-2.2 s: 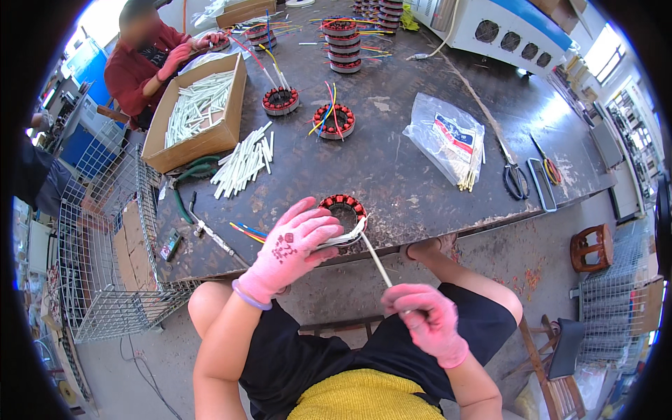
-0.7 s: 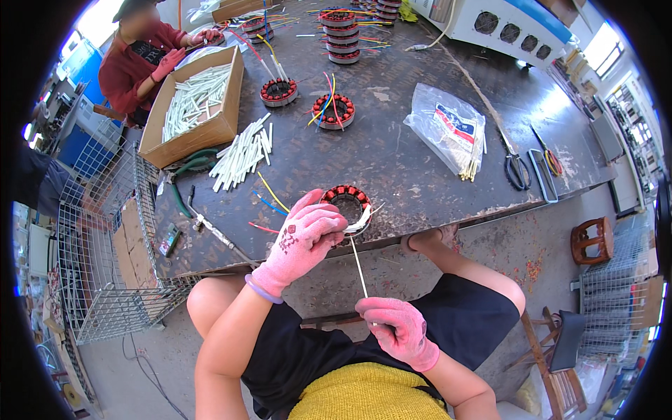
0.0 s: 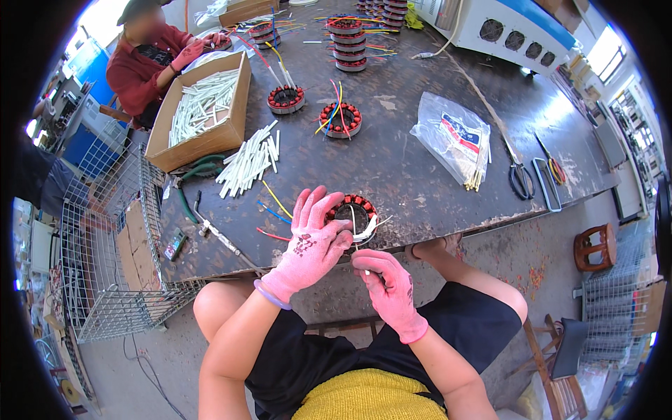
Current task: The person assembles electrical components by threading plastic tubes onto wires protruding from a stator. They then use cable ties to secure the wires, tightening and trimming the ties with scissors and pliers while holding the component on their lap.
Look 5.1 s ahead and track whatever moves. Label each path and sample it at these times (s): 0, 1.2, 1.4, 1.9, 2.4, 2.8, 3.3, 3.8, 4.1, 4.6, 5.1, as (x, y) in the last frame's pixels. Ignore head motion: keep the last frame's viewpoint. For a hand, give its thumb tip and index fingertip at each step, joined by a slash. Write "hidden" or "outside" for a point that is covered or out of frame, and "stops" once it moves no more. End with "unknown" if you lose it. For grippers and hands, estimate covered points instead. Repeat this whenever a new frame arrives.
white cable tie: (355, 233) (360, 244) (360, 245) (356, 243) (354, 216) (349, 196) (347, 193) (374, 245) (376, 225) (363, 225) (374, 239)
left hand: (347, 239)/(347, 226) (348, 246)/(362, 232) (348, 245)/(361, 232) (346, 246)/(359, 234) (339, 233)/(346, 227) (332, 232)/(340, 224) (343, 234)/(349, 225) (357, 236)/(359, 223) (356, 231)/(360, 210) (349, 232)/(356, 214) (350, 234)/(359, 223)
right hand: (364, 271)/(357, 262) (361, 252)/(353, 260) (360, 254)/(352, 260) (358, 248)/(351, 257) (351, 237)/(350, 249) (347, 238)/(353, 226) (351, 236)/(353, 224) (363, 240)/(359, 226) (373, 225)/(369, 216) (364, 230)/(358, 222) (369, 241)/(367, 238)

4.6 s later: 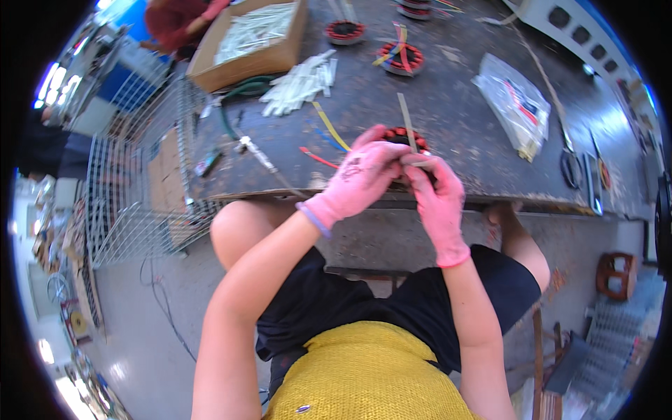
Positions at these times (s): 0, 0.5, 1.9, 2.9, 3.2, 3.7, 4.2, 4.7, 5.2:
stator with red coils and colored wires: (403, 149) (402, 153) (403, 159) stops
white cable tie: (414, 164) (423, 180) (400, 184) (396, 199) (392, 196) (391, 197) (389, 198) (392, 199) (394, 207)
white cable tie: hidden hidden (525, 168) (470, 201) (441, 208) (439, 207) (430, 193) (426, 181) (425, 181)
left hand: (397, 169)/(408, 151) (396, 172)/(409, 162) (392, 192)/(403, 171) (396, 200)/(405, 177) (397, 200)/(406, 174) unknown
right hand: (413, 169)/(408, 159) (417, 181)/(416, 177) (523, 189)/(528, 174) (492, 237)/(488, 243) (455, 248)/(460, 250) (450, 249)/(455, 247) (435, 213)/(435, 204) (433, 187)/(421, 185) (435, 191)/(424, 196)

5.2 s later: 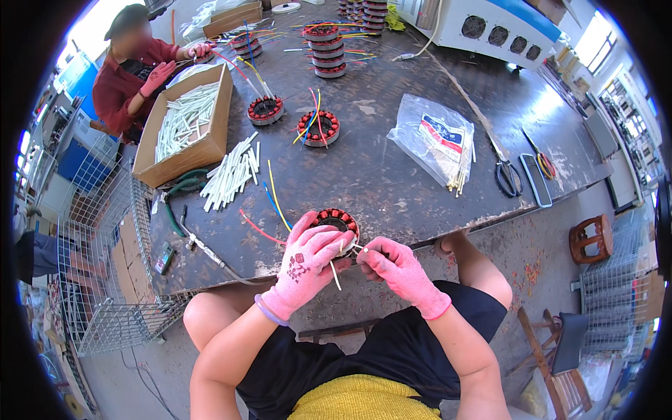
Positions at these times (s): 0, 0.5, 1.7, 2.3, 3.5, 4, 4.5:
white cable tie: (356, 247) (359, 245) (355, 246) (359, 244) (341, 222) (376, 248) (370, 232)
left hand: (346, 265)/(352, 235) (347, 265)/(354, 235) (348, 262)/(353, 235) (350, 262)/(356, 238) (352, 249)/(349, 240) (361, 258)/(352, 227) (355, 260)/(349, 244)
right hand: (366, 254)/(359, 260) (362, 251)/(358, 259) (361, 251)/(360, 262) (358, 247)/(360, 259) (359, 242)/(354, 235) (369, 246)/(360, 227) (361, 239)/(358, 236)

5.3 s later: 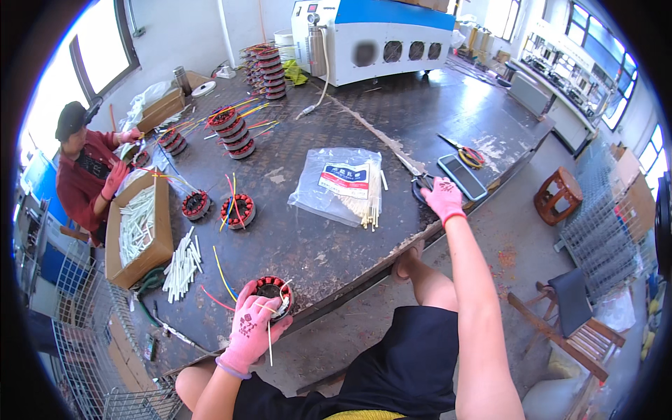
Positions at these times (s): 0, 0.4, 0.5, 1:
stator with red coils and colored wires: (272, 297) (273, 295) (264, 303) (258, 304)
white cable tie: (270, 343) (254, 341) (242, 344) (223, 332)
white cable tie: (287, 285) (285, 305) (266, 321) (262, 327)
large black-handled scissors: (418, 180) (443, 192) (437, 201) (321, 350)
left hand: (290, 320)/(282, 305) (275, 325)/(278, 307) (262, 333)/(266, 314) (277, 347)/(256, 330)
right hand: (420, 189)/(434, 183) (442, 193)/(441, 191) (430, 221)/(425, 209) (344, 352)/(341, 371)

